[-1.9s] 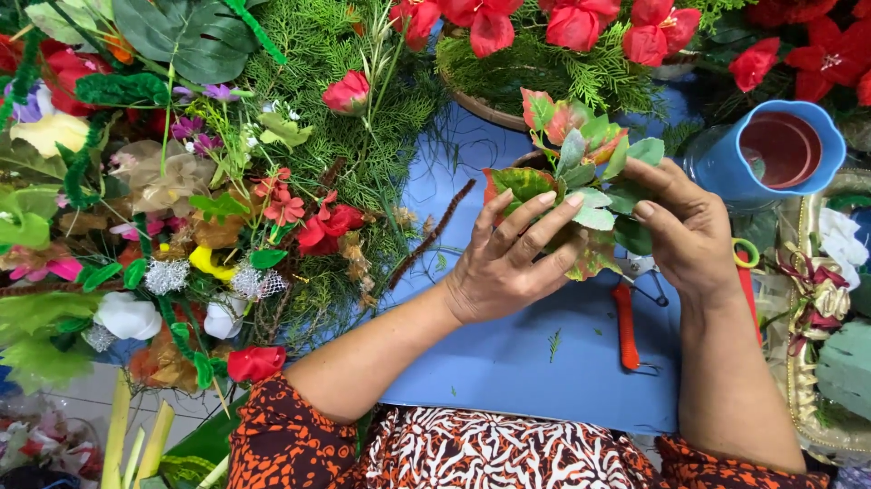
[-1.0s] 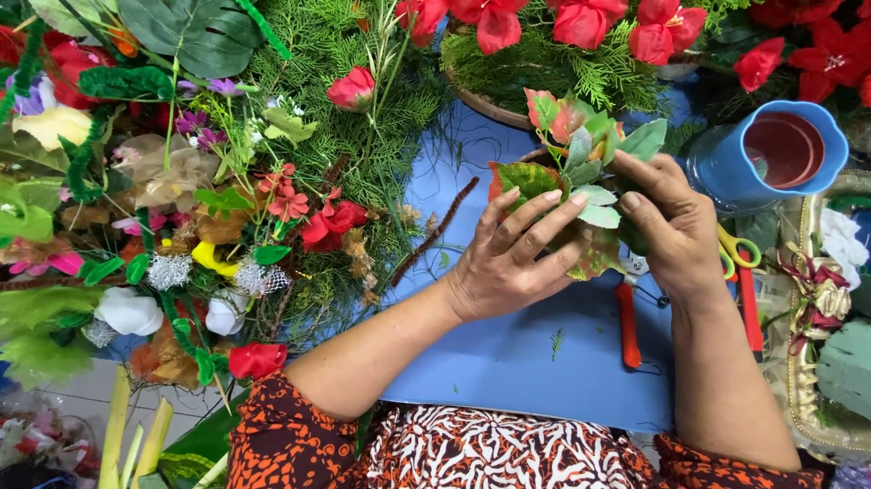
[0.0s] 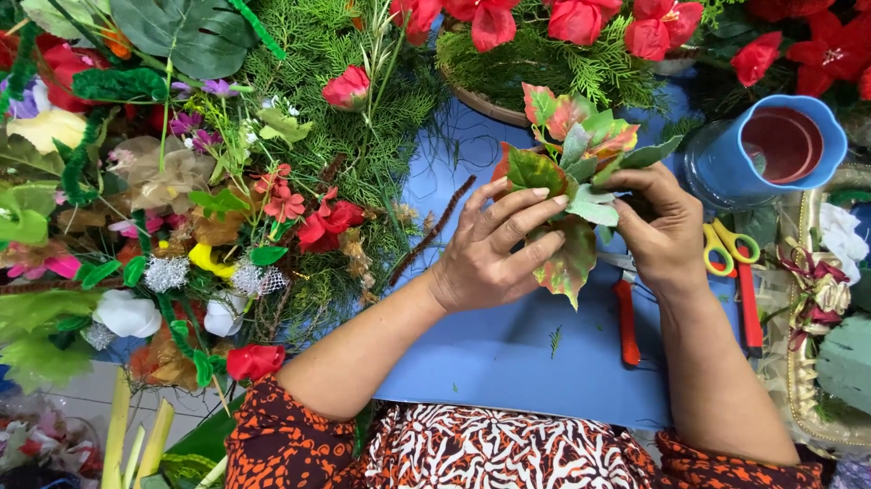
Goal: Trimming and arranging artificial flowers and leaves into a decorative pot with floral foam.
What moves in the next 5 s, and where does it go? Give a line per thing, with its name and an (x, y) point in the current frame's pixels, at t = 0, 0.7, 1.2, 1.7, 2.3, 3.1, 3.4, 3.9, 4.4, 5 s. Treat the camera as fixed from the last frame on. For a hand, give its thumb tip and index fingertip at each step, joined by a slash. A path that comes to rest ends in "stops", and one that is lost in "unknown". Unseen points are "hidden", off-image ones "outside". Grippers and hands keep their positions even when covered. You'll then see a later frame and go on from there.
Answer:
green artificial leaf sprig: (637, 163) (644, 155) (645, 154) (649, 168) (657, 175) (654, 164) (653, 163) (656, 160) (696, 162) (725, 154)
left hand: (563, 249)/(565, 239) (554, 230)/(509, 154) (548, 228)/(534, 163) (545, 220)/(529, 156) (543, 224)/(537, 163) (556, 231)/(549, 175) (556, 223)/(542, 170) (555, 223)/(538, 173) (559, 223)/(545, 182) (562, 239)/(545, 164)
right hand: (610, 201)/(611, 184) (607, 198)/(609, 165) (607, 198)/(607, 167) (622, 194)/(623, 171) (637, 234)/(623, 167) (634, 194)/(634, 175) (634, 193)/(637, 166) (632, 188)/(639, 166) (653, 192)/(681, 174) (686, 175)/(748, 137)

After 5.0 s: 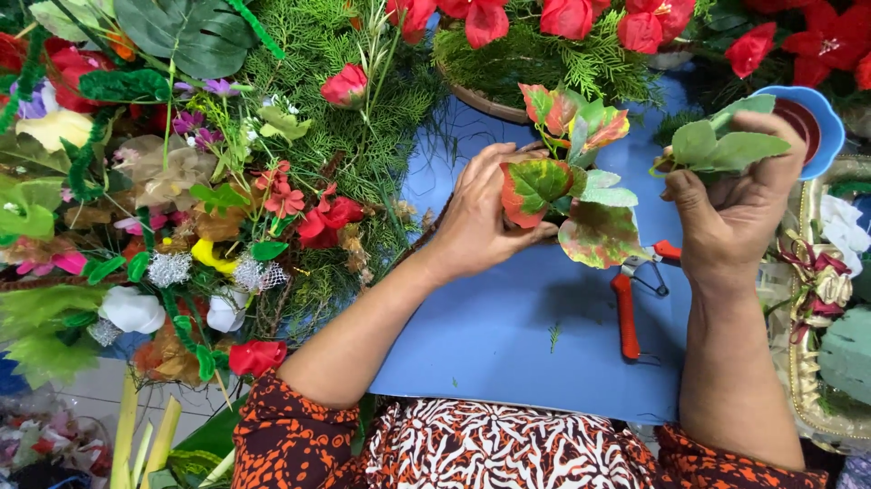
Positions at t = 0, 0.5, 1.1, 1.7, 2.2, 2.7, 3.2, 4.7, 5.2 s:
green artificial leaf sprig: (714, 144) (727, 150) (552, 214) (461, 112) (497, 135) (505, 148) (505, 156) (493, 150) (492, 162)
left hand: (556, 232)/(538, 158) (457, 161)/(456, 92) (571, 236)/(571, 186) (484, 132)/(467, 114) (519, 162)/(520, 128) (531, 167)/(518, 142) (533, 179)/(524, 161) (501, 163)/(497, 151) (503, 168)/(499, 156)
right hand: (677, 165)/(737, 126) (677, 177)/(813, 105) (561, 235)/(620, 174) (684, 135)/(711, 103) (611, 179)/(605, 168) (586, 214)/(588, 156) (567, 215)/(581, 156) stops

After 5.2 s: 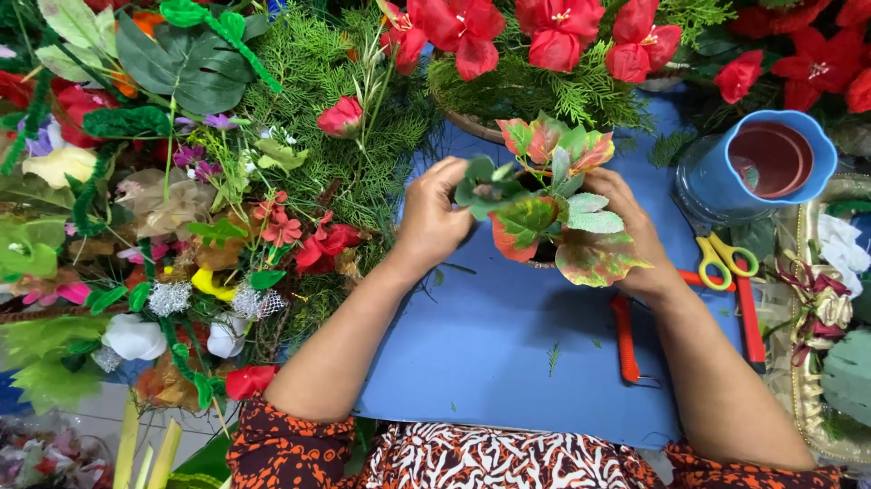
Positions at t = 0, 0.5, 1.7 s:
green artificial leaf sprig: (486, 187) (487, 197) (449, 158)
left hand: (497, 194)/(493, 182) (484, 192)/(490, 190) (458, 171)/(461, 165)

